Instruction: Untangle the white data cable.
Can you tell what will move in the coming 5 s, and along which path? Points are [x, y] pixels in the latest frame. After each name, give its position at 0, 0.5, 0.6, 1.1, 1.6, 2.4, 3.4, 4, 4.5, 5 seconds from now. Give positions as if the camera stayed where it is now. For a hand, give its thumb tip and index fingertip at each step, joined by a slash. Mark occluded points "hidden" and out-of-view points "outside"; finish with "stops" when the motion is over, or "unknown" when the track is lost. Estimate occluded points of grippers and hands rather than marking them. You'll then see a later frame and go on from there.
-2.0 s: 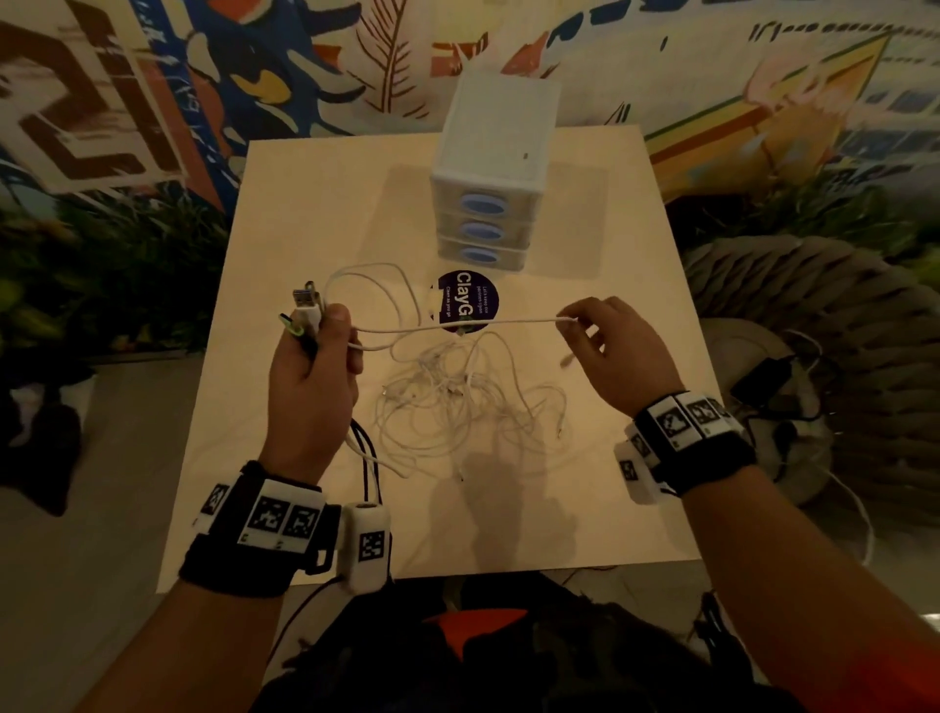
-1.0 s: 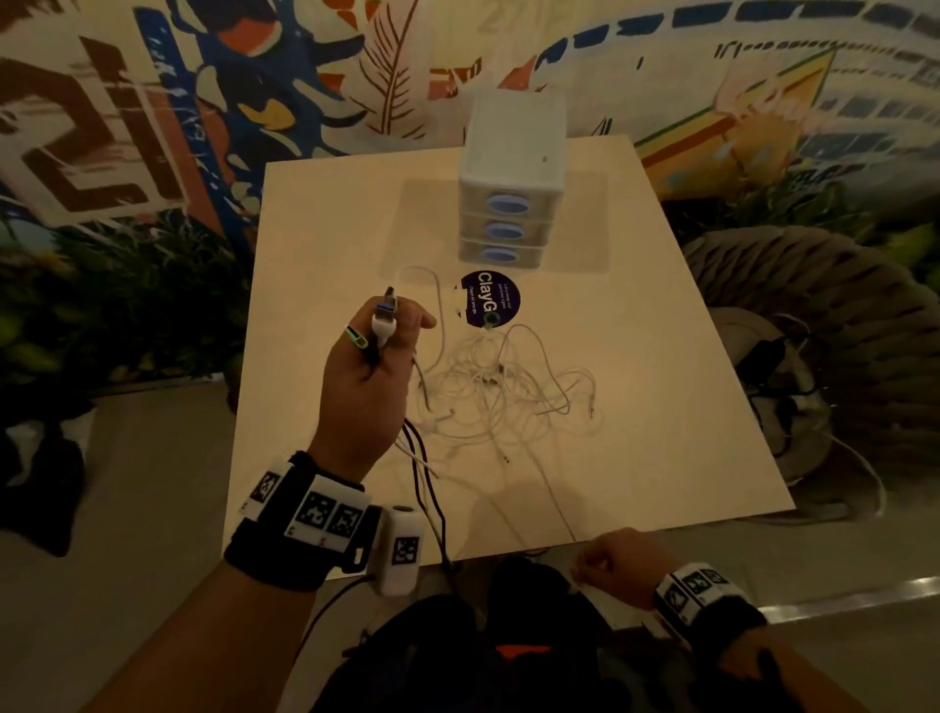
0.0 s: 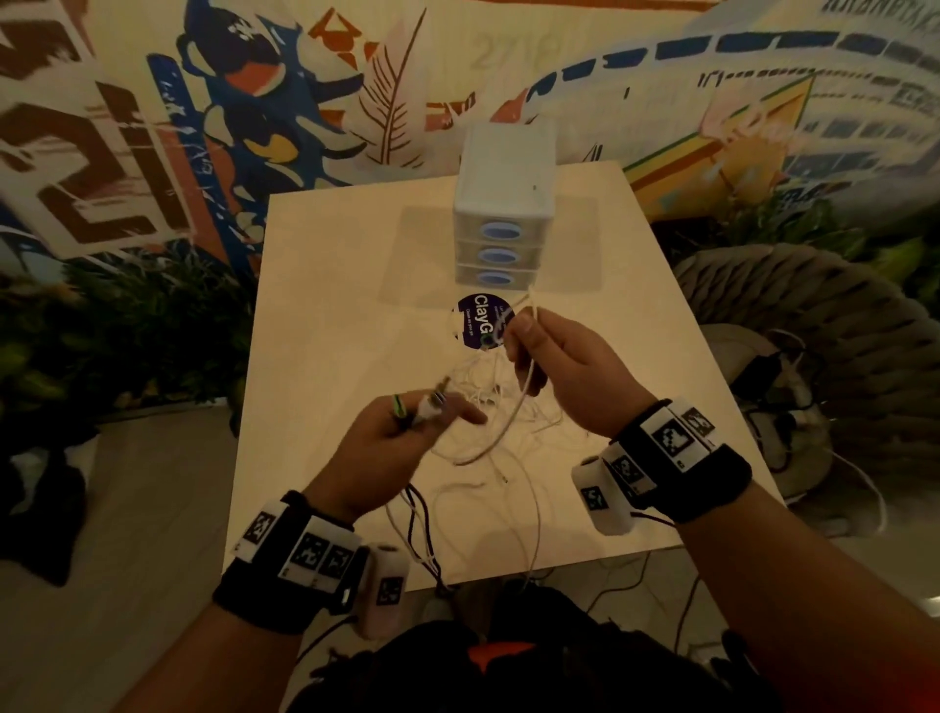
bundle of black and white USB cables: [419, 416] [387, 344] [373, 338] [420, 347] [439, 357] [443, 340] [471, 462] [451, 374] [450, 400] [445, 386]
white data cable: [502, 434] [455, 424] [458, 423] [498, 456] [562, 439] [487, 493] [536, 504] [534, 499] hidden hidden
left hand: [450, 400]/[476, 418] [422, 320]/[453, 340] [401, 316]/[430, 332] [445, 327]/[459, 359] [463, 335]/[490, 375] [458, 332]/[482, 354] [493, 405]/[497, 415] [489, 340]/[498, 374] [438, 305]/[450, 292] [422, 321]/[451, 312]
right hand: [521, 317]/[511, 360] [461, 453]/[480, 476] [475, 464]/[492, 490] [526, 397]/[506, 369] [513, 317]/[505, 339] [471, 392]/[474, 395] [438, 336]/[412, 339] [466, 326]/[451, 283] [469, 416]/[487, 452] [480, 420]/[489, 448]

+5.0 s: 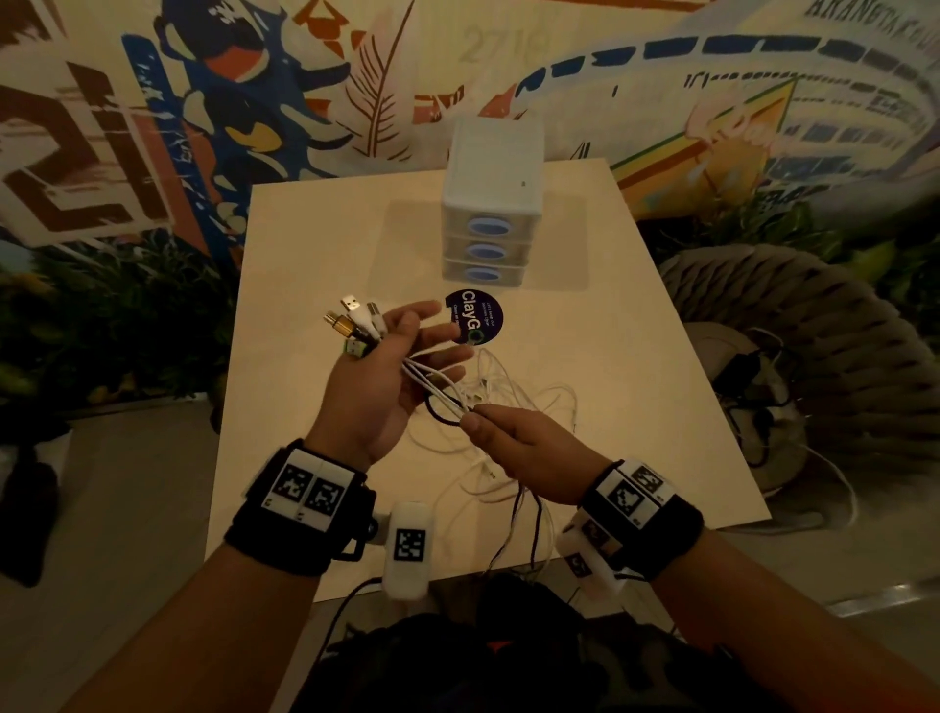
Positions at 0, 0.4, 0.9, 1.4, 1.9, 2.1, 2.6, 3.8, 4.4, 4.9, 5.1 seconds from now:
bundle of black and white USB cables: [432, 382] [419, 400] [429, 428] [468, 422] [467, 402] [460, 415] [487, 452] [433, 429] [421, 458] [385, 464] [385, 458]
white data cable: hidden hidden hidden hidden hidden hidden hidden [463, 395] [463, 395] [432, 404] [427, 395]
left hand: [409, 316]/[438, 308] [338, 276]/[359, 269] [359, 279]/[379, 276] [489, 307]/[519, 318] [488, 352]/[527, 359] [454, 321]/[496, 319] [487, 376]/[490, 395] [369, 292]/[385, 329] [382, 352]/[394, 380] [365, 373]/[374, 395] [372, 369]/[381, 388]
right hand: [467, 416]/[476, 445] [533, 494]/[563, 521] [588, 604]/[603, 598] [454, 429]/[446, 411] [447, 409]/[433, 423] [475, 452]/[484, 443] [436, 309]/[399, 292] [531, 493]/[551, 521] [496, 473]/[490, 473] [445, 399]/[448, 399] [435, 394]/[445, 402]

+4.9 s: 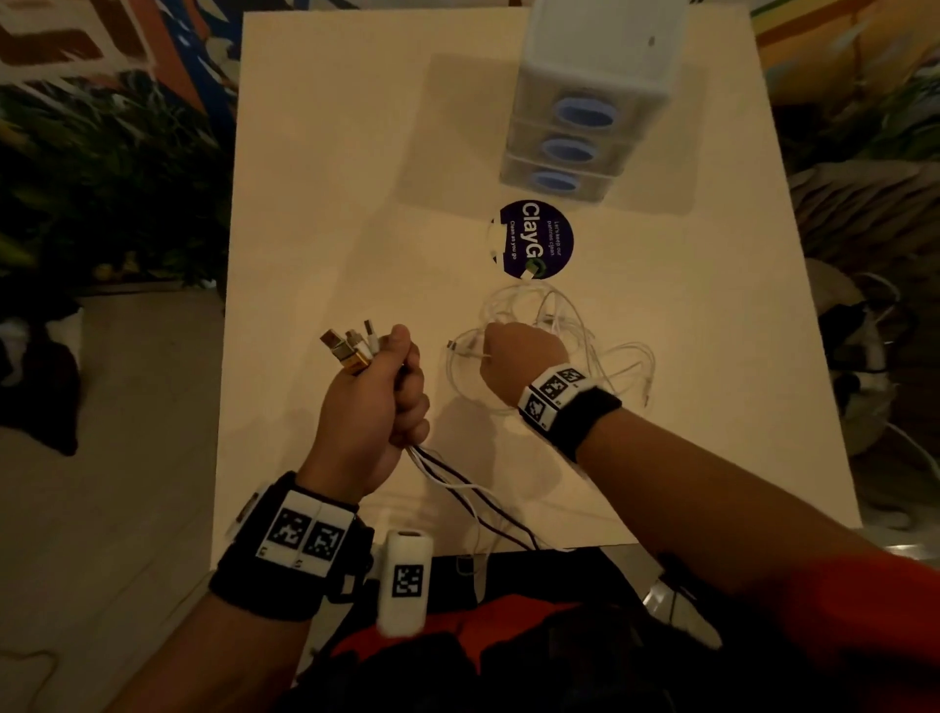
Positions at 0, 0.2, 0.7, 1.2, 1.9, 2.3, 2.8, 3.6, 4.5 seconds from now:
bundle of black and white USB cables: [423, 459] [421, 445] [432, 444] [443, 441] [450, 437] [458, 440] stops
white data cable: [477, 360] [474, 352] [504, 353] [515, 351] [505, 378] [530, 366] [552, 355] [567, 355] [576, 326]
left hand: [399, 330]/[410, 367] [407, 322]/[419, 353] [459, 331]/[478, 354] [466, 351]/[463, 348] [464, 326]/[480, 348] [473, 332]/[482, 354] [448, 328]/[458, 352] [453, 325]/[458, 353] [451, 313]/[451, 345]
right hand: [492, 351]/[495, 350] [482, 346]/[492, 354] [503, 358]/[493, 341] [537, 330]/[533, 311] [506, 413]/[504, 395] [555, 389]/[557, 383] [623, 364]/[621, 364] [632, 400]/[633, 400] [645, 335]/[633, 285]

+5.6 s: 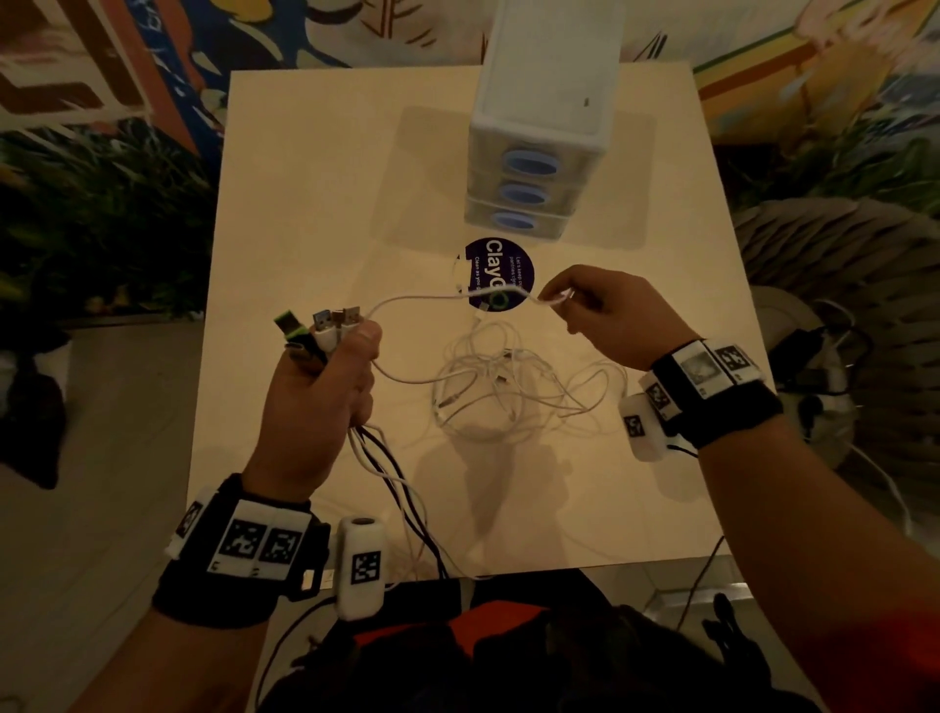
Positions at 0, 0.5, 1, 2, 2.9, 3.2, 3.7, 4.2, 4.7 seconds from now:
bundle of black and white USB cables: [367, 441] [412, 449] [477, 433] [541, 475] [446, 507] [443, 487] [437, 471] [431, 467] [450, 506]
white data cable: [448, 297] [570, 383] [532, 372] [548, 420] [605, 467] [577, 586] [555, 578] [536, 501] [505, 525]
left hand: [367, 323]/[361, 358] [462, 386]/[467, 395] [543, 438]/[562, 431] [585, 480]/[617, 460] [485, 369]/[517, 390] [481, 314]/[532, 357] [472, 313]/[496, 362] [481, 325]/[431, 374] [497, 330]/[479, 416]
right hand: [559, 300]/[546, 297] [587, 257]/[585, 244] [548, 291]/[502, 330] [517, 361]/[533, 418] [582, 349]/[562, 328] [520, 446]/[499, 435] [531, 452]/[491, 445] [599, 528]/[579, 530] [528, 432]/[507, 345]

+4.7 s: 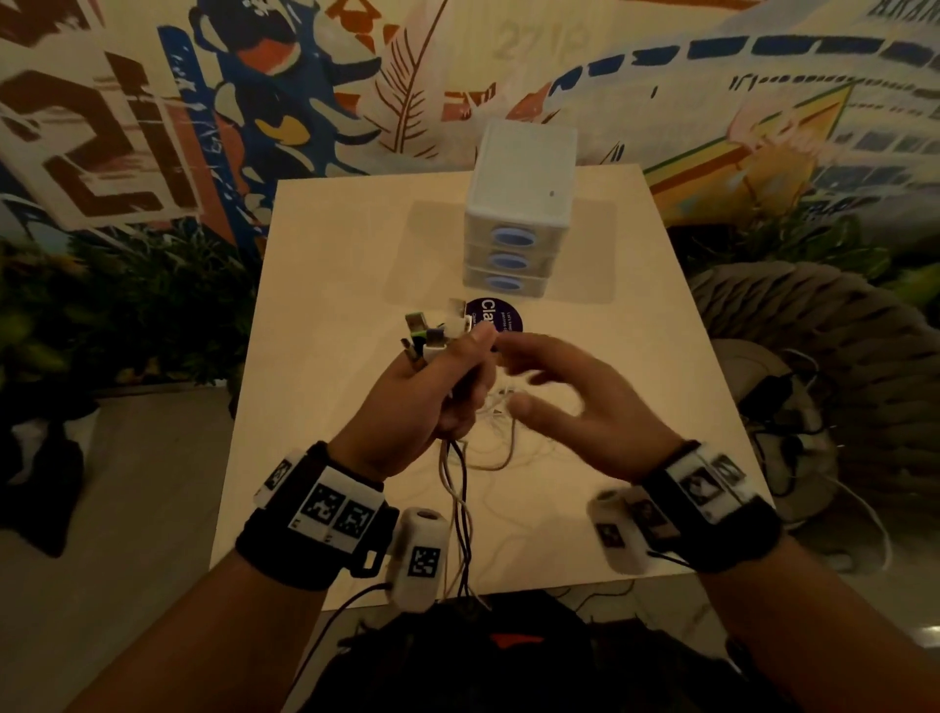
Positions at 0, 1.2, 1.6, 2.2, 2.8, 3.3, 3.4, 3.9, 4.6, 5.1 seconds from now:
bundle of black and white USB cables: [452, 453] [456, 436] [472, 479] [485, 496] [451, 438] [444, 471] [434, 476] [430, 479] [415, 473] [449, 451]
white data cable: hidden hidden hidden hidden [490, 394] [490, 394] [490, 394] [484, 394] [489, 375] [491, 376]
left hand: [482, 328]/[472, 388] [419, 299]/[444, 300] [469, 344]/[491, 356] [493, 432]/[477, 388] [436, 340]/[446, 343] [411, 362]/[421, 392] [405, 369]/[413, 398] [411, 387]/[420, 415] [398, 384]/[423, 392] [472, 367]/[471, 373]
right hand: [506, 400]/[491, 345] [556, 519]/[580, 568] [555, 574]/[564, 582] [437, 381]/[413, 358] [469, 433]/[481, 479] [486, 448]/[479, 480] [517, 413]/[510, 439] [472, 353]/[494, 351] [479, 319]/[492, 340] [479, 320]/[486, 337]

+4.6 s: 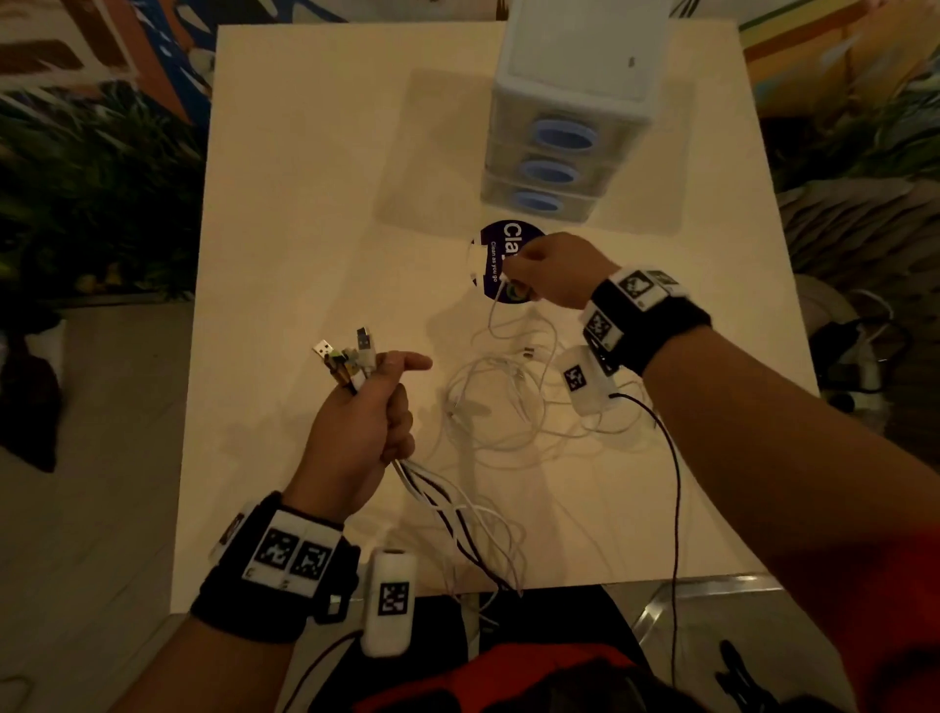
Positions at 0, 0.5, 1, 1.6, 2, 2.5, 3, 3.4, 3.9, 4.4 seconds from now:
bundle of black and white USB cables: [416, 479] [460, 443] [472, 426] [492, 456] [487, 496] [458, 515] [442, 511] [450, 528] [428, 543] [411, 498]
white data cable: [514, 338] [521, 350] [538, 331] [618, 342] [632, 339] [677, 342] [641, 395] [597, 451] [556, 533] [504, 449]
left hand: [392, 358]/[427, 368] [494, 332]/[490, 337] [486, 308]/[502, 311] [524, 352]/[547, 358] [564, 408]/[554, 414] [510, 404]/[507, 425] [468, 383]/[488, 395] [456, 396]/[489, 404] [441, 441]/[463, 435] [408, 354]/[446, 359]
right hand: [504, 258]/[518, 286] [507, 267]/[516, 292] [549, 346]/[537, 341] [619, 269]/[604, 280] [651, 250]/[635, 260] [781, 225]/[760, 233] [741, 254]/[725, 261] [647, 342]/[617, 361] [572, 424]/[616, 441] [605, 455]/[573, 471]

